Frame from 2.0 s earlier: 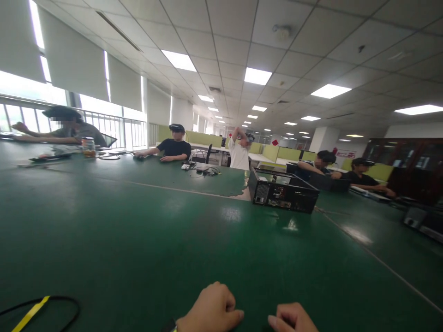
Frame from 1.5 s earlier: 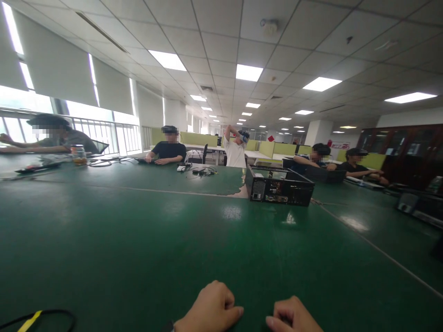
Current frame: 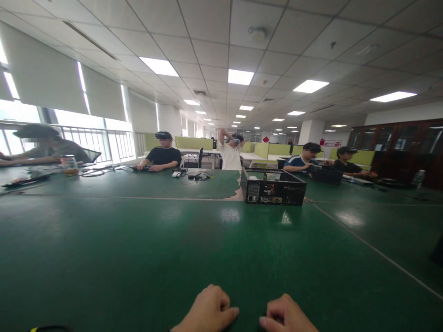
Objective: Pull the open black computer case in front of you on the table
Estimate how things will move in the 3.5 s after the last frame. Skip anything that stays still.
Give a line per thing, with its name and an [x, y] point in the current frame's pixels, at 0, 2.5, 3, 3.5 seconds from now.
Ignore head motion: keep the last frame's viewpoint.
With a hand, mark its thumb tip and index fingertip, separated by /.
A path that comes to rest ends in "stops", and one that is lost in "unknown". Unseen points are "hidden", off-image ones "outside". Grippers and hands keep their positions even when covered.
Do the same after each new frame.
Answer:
open black computer case: [438, 251] [346, 243] [257, 236] [270, 262]
right hand: [260, 322]/outside [334, 262]/[333, 238] [262, 258]/[255, 255] [308, 306]/[295, 295]

